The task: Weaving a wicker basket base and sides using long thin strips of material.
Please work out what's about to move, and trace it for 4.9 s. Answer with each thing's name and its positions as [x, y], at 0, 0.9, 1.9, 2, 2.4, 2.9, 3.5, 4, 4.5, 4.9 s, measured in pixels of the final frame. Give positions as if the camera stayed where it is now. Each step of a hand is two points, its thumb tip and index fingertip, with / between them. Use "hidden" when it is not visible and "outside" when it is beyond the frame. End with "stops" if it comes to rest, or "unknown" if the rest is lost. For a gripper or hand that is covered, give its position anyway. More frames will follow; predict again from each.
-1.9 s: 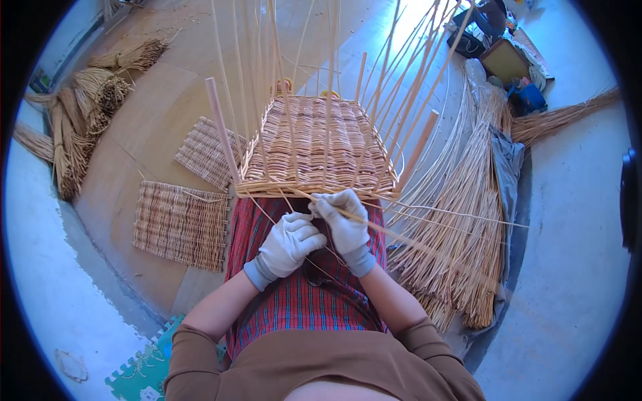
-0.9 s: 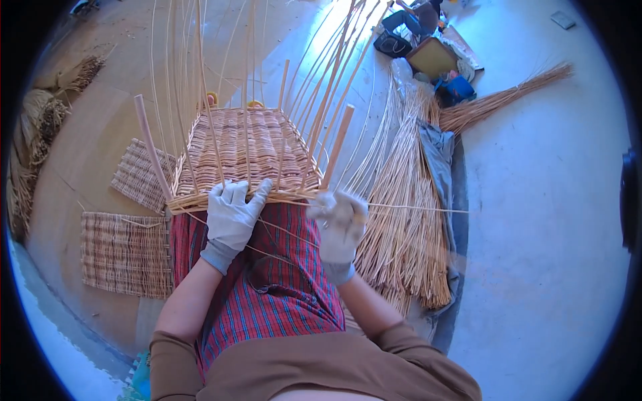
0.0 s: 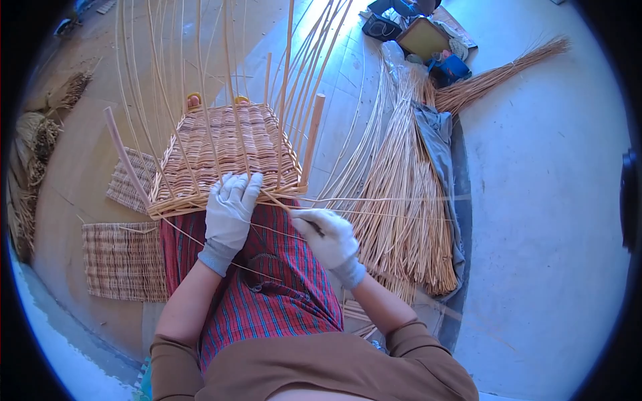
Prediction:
wicker basket with upright stakes: [229, 158] [220, 156] [232, 157] [231, 158] [222, 157] [238, 154] [225, 147] [223, 154] [243, 160] [243, 146]
left hand: [250, 199]/[255, 172] [248, 197]/[259, 169] [276, 203]/[279, 176] [273, 206]/[277, 175] [259, 201]/[269, 180] [259, 211]/[272, 182] [271, 204]/[274, 187] [263, 212]/[257, 199] [187, 240]/[176, 234] [166, 185]/[161, 182]
right hand: [299, 224]/[296, 211] [289, 146]/[313, 109] [338, 165]/[352, 143] [302, 142]/[313, 101] [291, 195]/[313, 151] [293, 208]/[289, 184] [278, 174]/[281, 115] [288, 229]/[282, 213] [234, 240]/[229, 196] [208, 199]/[206, 170]

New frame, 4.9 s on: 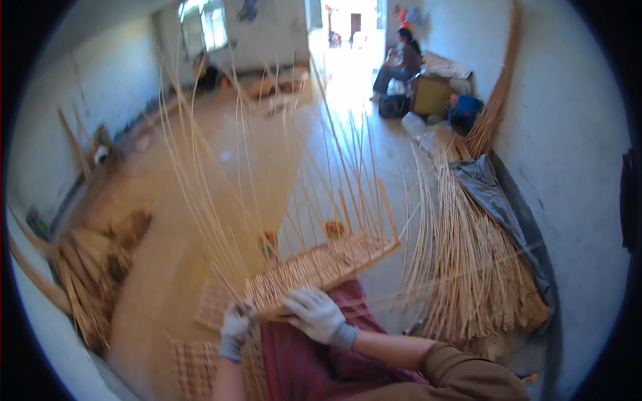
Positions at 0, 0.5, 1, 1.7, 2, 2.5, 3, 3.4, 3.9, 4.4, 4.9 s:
wicker basket with upright stakes: [316, 271] [313, 270] [303, 270] [307, 269] [306, 268] [306, 270] [298, 271] [310, 270] [305, 268] [303, 269] [302, 273]
left hand: [254, 309]/[249, 307] [267, 310]/[260, 306] [267, 307]/[260, 305] [269, 303]/[262, 304] [271, 302]/[260, 306] [273, 312]/[258, 306] [279, 301]/[282, 288] [298, 308]/[283, 278] [293, 303]/[290, 285] [303, 293]/[303, 284] [301, 290]/[295, 272]
right hand: [294, 319]/[288, 297] [275, 279]/[278, 260] [295, 300]/[287, 280] [280, 276]/[277, 249] [318, 290]/[312, 271] [296, 309]/[286, 274] [296, 295]/[286, 281] [277, 248]/[264, 221] [293, 265]/[304, 268] [286, 262]/[285, 273] [329, 264]/[332, 248]

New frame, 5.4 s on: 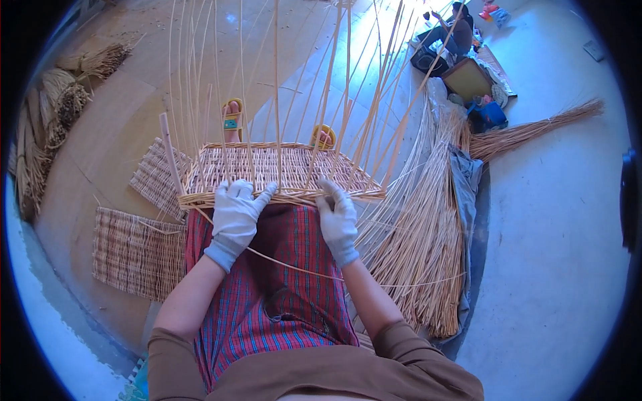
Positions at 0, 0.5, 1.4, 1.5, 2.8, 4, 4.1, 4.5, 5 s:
wicker basket with upright stakes: [279, 172] [300, 180] [288, 178] [287, 177] [282, 171] [261, 173] [258, 173] [269, 175] [277, 172]
long thin wicker strip: hidden hidden hidden hidden [439, 274] [370, 190] [371, 186] hidden hidden
left hand: [253, 205]/[270, 184] [269, 202]/[268, 187] [236, 190]/[245, 171] [236, 190]/[245, 170] [266, 208]/[264, 195] [266, 220]/[269, 193] [264, 219]/[272, 191] [259, 204]/[275, 182] [276, 205]/[287, 193]
right hand: [316, 199]/[321, 181] [259, 135]/[263, 125] [391, 287]/[390, 285] [392, 287]/[390, 286] [386, 252]/[396, 249] [305, 189]/[303, 189] [315, 183]/[314, 182] [318, 162]/[325, 133] [286, 140]/[290, 141]

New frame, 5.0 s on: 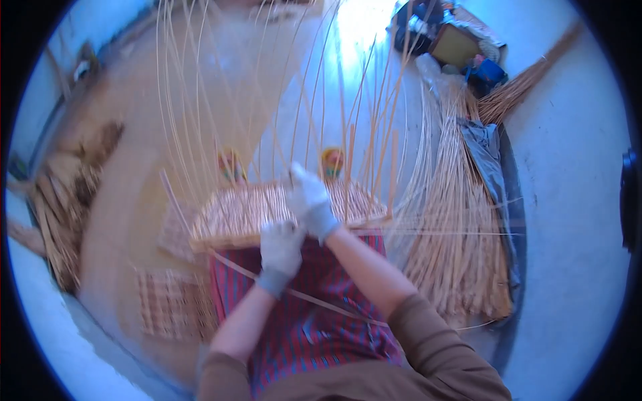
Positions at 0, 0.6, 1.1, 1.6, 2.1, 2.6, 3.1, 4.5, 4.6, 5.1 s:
left hand: [294, 242]/[301, 228] [285, 238]/[286, 224] [289, 236]/[288, 219] [290, 240]/[291, 232] [290, 235]/[288, 229] [294, 242]/[296, 226] [296, 242]/[297, 226] [285, 242]/[295, 219] [284, 244]/[294, 219] [306, 239]/[310, 219]
right hand: [283, 180]/[288, 179] [267, 198]/[265, 201] [274, 205]/[274, 208] [275, 152]/[263, 165] [288, 231]/[288, 216] [290, 243]/[289, 238] [290, 244]/[289, 238] [325, 213]/[333, 194] [307, 200]/[307, 177] [341, 211]/[337, 195]

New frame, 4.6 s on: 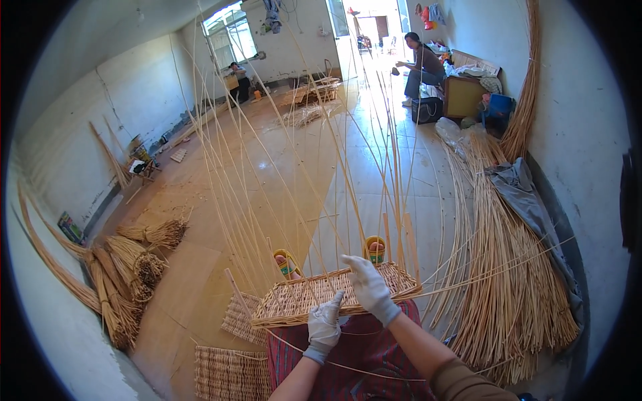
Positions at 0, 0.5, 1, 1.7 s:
left hand: [335, 314]/[343, 293] [352, 307]/[354, 290] [371, 313]/[365, 297] [357, 309]/[370, 288]
right hand: [351, 275]/[348, 257] [378, 281]/[374, 268] [365, 275]/[363, 270] [367, 260]/[355, 229]

